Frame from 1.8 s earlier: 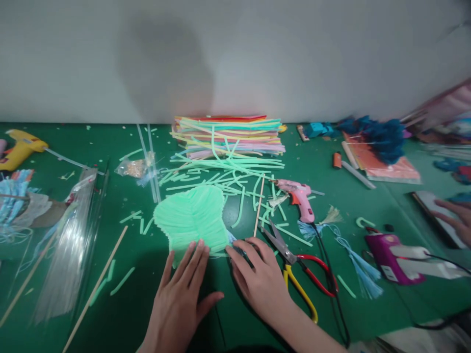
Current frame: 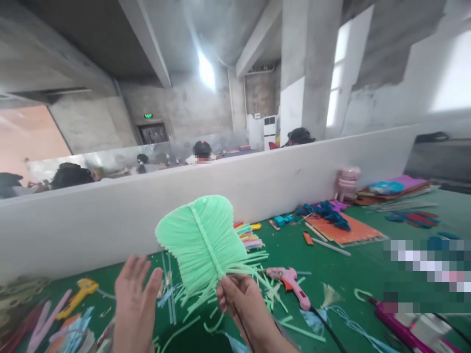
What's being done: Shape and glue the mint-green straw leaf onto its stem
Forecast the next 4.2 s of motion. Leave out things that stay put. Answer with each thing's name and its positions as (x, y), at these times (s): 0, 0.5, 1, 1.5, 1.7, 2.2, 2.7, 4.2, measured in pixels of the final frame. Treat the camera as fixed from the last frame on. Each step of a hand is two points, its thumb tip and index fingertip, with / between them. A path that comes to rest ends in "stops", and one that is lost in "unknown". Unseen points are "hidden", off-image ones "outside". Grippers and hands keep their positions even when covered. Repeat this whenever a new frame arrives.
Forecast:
mint-green pipe-cleaner leaf: (202, 240) (194, 242) (194, 248) (194, 252) (194, 251) (196, 253) (193, 251) (214, 238)
left hand: (158, 264)/(139, 253) (190, 265)/(188, 255) (203, 272)/(199, 274) (207, 267)/(203, 258) (206, 265)/(201, 258) (203, 260)/(197, 256) (204, 262)/(201, 259) (200, 276)/(197, 282)
right hand: (222, 276)/(220, 285) (205, 269)/(205, 283) (210, 268)/(211, 282) (212, 267)/(215, 284) (211, 266)/(214, 283) (210, 268)/(213, 287) (210, 270)/(211, 287) (221, 258)/(220, 269)

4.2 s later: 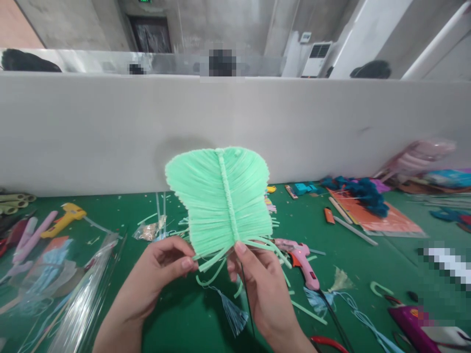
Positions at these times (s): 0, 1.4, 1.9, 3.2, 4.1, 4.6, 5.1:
mint-green pipe-cleaner leaf: (224, 199) (225, 203) (221, 206) (232, 195) (243, 189) (224, 202) (221, 200)
left hand: (198, 258)/(192, 260) (191, 259)/(190, 252) (201, 258)/(200, 257) (199, 250)/(195, 229) (203, 251)/(202, 252) (194, 252)/(194, 260) (159, 243)/(195, 224)
right hand: (236, 240)/(232, 252) (237, 236)/(232, 248) (234, 240)/(231, 252) (238, 240)/(238, 253) (244, 240)/(243, 257) (238, 241)/(239, 257) (228, 246)/(223, 259)

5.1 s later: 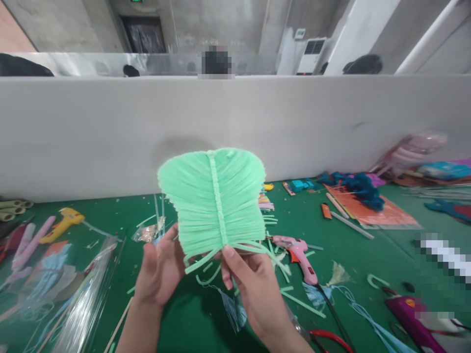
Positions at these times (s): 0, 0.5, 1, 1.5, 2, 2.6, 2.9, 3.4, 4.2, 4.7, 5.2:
mint-green pipe-cleaner leaf: (216, 200) (166, 216) (170, 218) (179, 223) (190, 225) (196, 228) (194, 228) (181, 227) (179, 231) (152, 215) (153, 215)
left hand: (156, 244)/(192, 224) (174, 230)/(157, 208) (171, 234)/(161, 214) (181, 232)/(170, 214) (191, 233)/(182, 215) (198, 234)/(187, 215) (200, 234)/(188, 214) (193, 241)/(176, 215) (186, 245)/(174, 219) (169, 230)/(151, 212) (174, 239)/(165, 223)
right hand: (224, 245)/(220, 258) (260, 225)/(244, 225) (247, 255)/(223, 238) (244, 252)/(218, 255) (242, 249)/(221, 249) (255, 247)/(248, 219) (244, 244)/(231, 241) (230, 249)/(218, 244) (277, 270)/(264, 262) (244, 237)/(242, 225) (228, 242)/(222, 235)

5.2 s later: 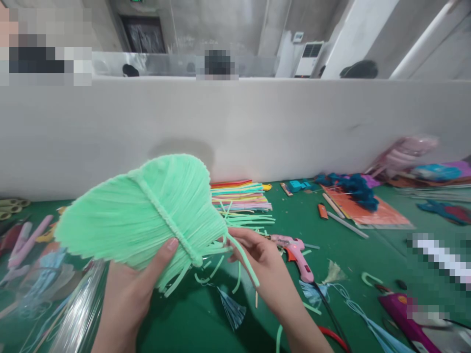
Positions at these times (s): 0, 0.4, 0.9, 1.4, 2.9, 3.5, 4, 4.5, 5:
mint-green pipe-cleaner leaf: (153, 213) (154, 215) (161, 217) (175, 236) (186, 296) (188, 298) (187, 303) stops
left hand: (175, 236)/(165, 220) (179, 241)/(165, 224) (184, 249)/(180, 242) (183, 261)/(178, 253) outside/(204, 350) outside/(196, 339) outside outside outside
right hand: (227, 240)/(221, 232) (225, 249)/(218, 225) (224, 245)/(221, 231) (225, 259)/(216, 253) (199, 311)/(205, 320) (254, 346)/outside outside outside outside

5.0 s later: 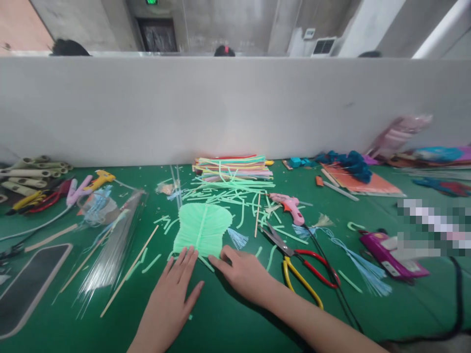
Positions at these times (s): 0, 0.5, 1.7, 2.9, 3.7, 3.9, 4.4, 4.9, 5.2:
mint-green pipe-cleaner leaf: (201, 229) (201, 229) (201, 229) (206, 218) (194, 220) (196, 219) (200, 214) stops
left hand: (200, 282)/(201, 251) (200, 282)/(201, 252) (178, 246)/(169, 237) (194, 234)/(191, 225) (210, 247)/(198, 230) (211, 246)/(197, 225) (201, 235)/(202, 226) (214, 242)/(202, 224) (215, 242)/(202, 224)
right hand: (220, 266)/(211, 256) (230, 265)/(219, 257) (223, 274)/(214, 258) (238, 247)/(244, 256) (233, 251)/(229, 254) (231, 253)/(227, 253) (230, 239)/(230, 244) (238, 248)/(236, 249) (244, 248)/(243, 248)

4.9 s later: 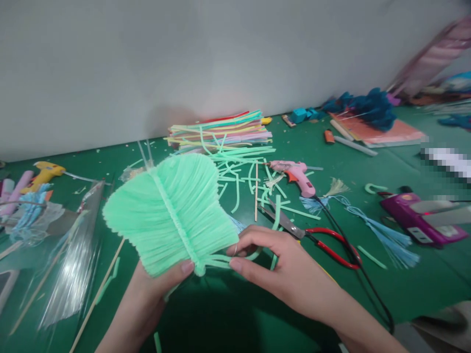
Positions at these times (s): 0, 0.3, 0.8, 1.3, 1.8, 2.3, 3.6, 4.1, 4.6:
mint-green pipe-cleaner leaf: (172, 214) (175, 215) (175, 216) (177, 214) (182, 219) (185, 219) (182, 218) (170, 221) (153, 217)
left hand: (196, 255)/(182, 222) (196, 257)/(182, 222) (192, 262)/(186, 228) (195, 251)/(184, 221) (196, 260)/(186, 222) (197, 265)/(189, 222) (200, 266)/(188, 229) (192, 280)/(183, 232) (180, 266)/(165, 225)
right hand: (232, 262)/(230, 261) (241, 259)/(239, 256) (240, 265)/(240, 265) (247, 245)/(235, 244) (251, 253)/(222, 265) (246, 257)/(220, 270) (246, 254)/(246, 258) (245, 285)/(250, 282) (233, 252)/(240, 232)

